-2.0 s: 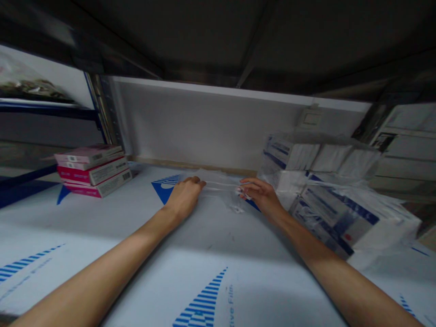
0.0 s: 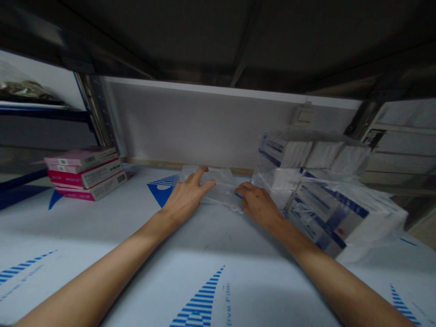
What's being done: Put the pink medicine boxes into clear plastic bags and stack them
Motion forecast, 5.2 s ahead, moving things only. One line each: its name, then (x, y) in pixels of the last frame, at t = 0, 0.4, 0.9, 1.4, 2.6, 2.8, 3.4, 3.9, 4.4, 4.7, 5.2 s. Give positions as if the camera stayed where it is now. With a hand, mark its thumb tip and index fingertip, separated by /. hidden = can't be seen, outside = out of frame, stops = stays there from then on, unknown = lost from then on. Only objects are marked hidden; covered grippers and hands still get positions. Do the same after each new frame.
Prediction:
clear plastic bag: (217, 189) (215, 190) (217, 195) (225, 226) (219, 230) stops
thin light pink medicine box: (80, 156) (80, 156) (80, 156) (80, 156) (66, 157) (72, 153) (195, 161) (254, 183) (237, 222) (227, 232) (225, 229)
left hand: (195, 189)/(213, 184) (189, 190)/(201, 185) (192, 192)/(199, 192) (196, 238)/(211, 216) (89, 165)/(88, 151) (76, 161)/(76, 154) (162, 170)/(171, 159) (228, 199)/(235, 183) (220, 199)/(236, 191) (214, 208)/(218, 214) (207, 234)/(189, 225)

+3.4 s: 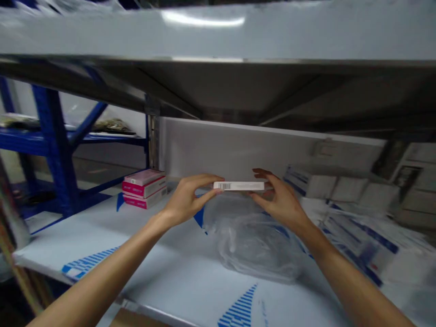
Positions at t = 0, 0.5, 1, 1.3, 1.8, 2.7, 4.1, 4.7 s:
clear plastic bag: (258, 243) (258, 243) (258, 243) (258, 243) (252, 246) (262, 233) (265, 238) (264, 242)
thin light pink medicine box: (239, 185) (291, 208) (279, 237) (266, 247) (267, 243) (270, 239) (277, 245) (273, 252)
left hand: (221, 190)/(224, 182) (265, 218)/(270, 206) (258, 217)/(269, 212) (248, 226)/(250, 232) (246, 247)/(231, 236) (255, 214)/(250, 206) (278, 205)/(270, 210) (272, 198)/(273, 216)
right hand: (252, 192)/(250, 173) (298, 212)/(292, 199) (289, 251)/(280, 232) (285, 246)/(282, 244) (295, 248)/(294, 247) (307, 211)/(301, 219) (276, 213)/(278, 206) (279, 214)/(282, 210)

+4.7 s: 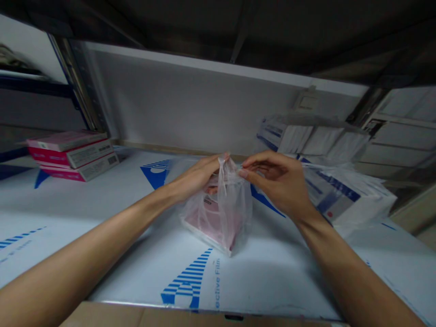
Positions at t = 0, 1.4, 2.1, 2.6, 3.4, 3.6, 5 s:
clear plastic bag: (219, 207) (216, 208) (213, 201) (215, 218) (223, 215) (224, 215) (236, 225)
thin light pink medicine box: (215, 225) (215, 220) (215, 213) (214, 220) (218, 213) (220, 215) (225, 218)
left hand: (233, 154)/(234, 177) (223, 161)/(224, 170) (231, 161)/(229, 171) (237, 198)/(237, 192) (231, 211)/(251, 187) (231, 220)/(258, 186) (237, 230)/(234, 221)
right hand: (237, 173)/(243, 168) (241, 180)/(242, 170) (234, 184)/(231, 179) (231, 196)/(223, 166) (232, 188)/(228, 160) (234, 184)/(232, 162) (226, 201)/(219, 195)

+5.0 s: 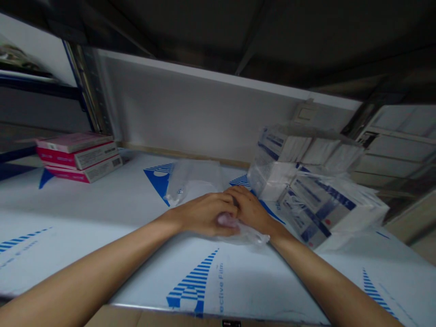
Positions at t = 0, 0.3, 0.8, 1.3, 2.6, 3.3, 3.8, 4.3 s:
clear plastic bag: (238, 231) (238, 233) (233, 222) (366, 151) (350, 177) stops
thin light pink medicine box: (228, 223) (226, 223) (226, 219) (358, 157) (339, 175) stops
clear plastic bag: (196, 178) (196, 178) (196, 178) (196, 178) (212, 181) (219, 182) (218, 180) (219, 178)
left hand: (241, 235)/(237, 227) (235, 227)/(234, 227) (224, 183)/(226, 190) (229, 202)/(230, 198) (204, 187)/(205, 185) (197, 180)/(212, 174) (198, 181)/(208, 170) (195, 180)/(205, 180)
right hand: (229, 206)/(221, 200) (229, 201)/(220, 196) (238, 221)/(234, 218) (381, 145)/(369, 142) (234, 183)/(227, 179) (249, 189)/(234, 177) (250, 189)/(234, 181) unknown

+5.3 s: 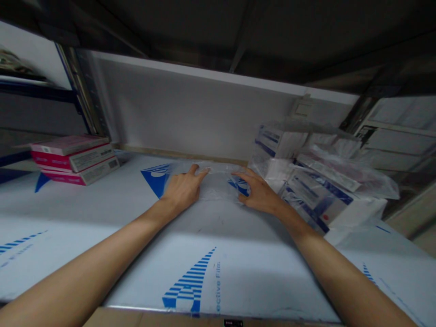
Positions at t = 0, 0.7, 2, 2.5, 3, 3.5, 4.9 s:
clear plastic bag: (217, 182) (219, 181) (219, 211) (222, 211) (216, 214) stops
light pink medicine box: (70, 144) (70, 144) (70, 144) (70, 144) (70, 144) (68, 142) (243, 179)
left hand: (194, 184)/(207, 169) (191, 181)/(213, 165) (196, 226)/(203, 198) (216, 207)/(216, 195) (124, 159)/(131, 159) (68, 145)/(60, 128) (211, 186)/(228, 147)
right hand: (241, 195)/(231, 175) (248, 187)/(232, 181) (241, 225)/(229, 196) (236, 181)/(241, 186) (151, 176)/(149, 177) (115, 174)/(110, 173) (263, 188)/(260, 172)

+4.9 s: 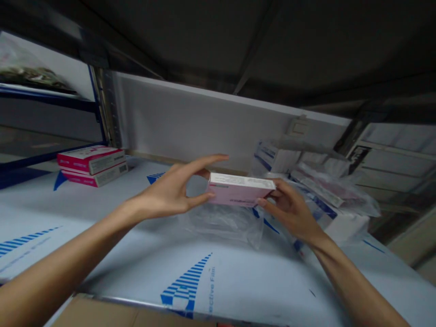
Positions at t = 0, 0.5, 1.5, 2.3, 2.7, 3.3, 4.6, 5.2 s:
clear plastic bag: (225, 221) (225, 221) (213, 203) (204, 216) (202, 219) (204, 220) (212, 219) (222, 221)
light pink medicine box: (240, 190) (222, 218) (216, 219) (206, 228) (200, 234) (207, 231) (210, 229) (222, 226)
left hand: (212, 195)/(228, 162) (212, 211)/(224, 204) (194, 145)/(200, 165) (216, 190)/(226, 176) (223, 179)/(213, 197) (228, 187)/(225, 191) (219, 197)/(212, 199) (203, 239)/(198, 238)
right hand: (257, 199)/(256, 185) (240, 215)/(240, 214) (249, 167)/(256, 158) (223, 179)/(223, 170) (217, 181)/(216, 176) (226, 200)/(228, 195) (239, 183)/(244, 179) (249, 189)/(248, 188)

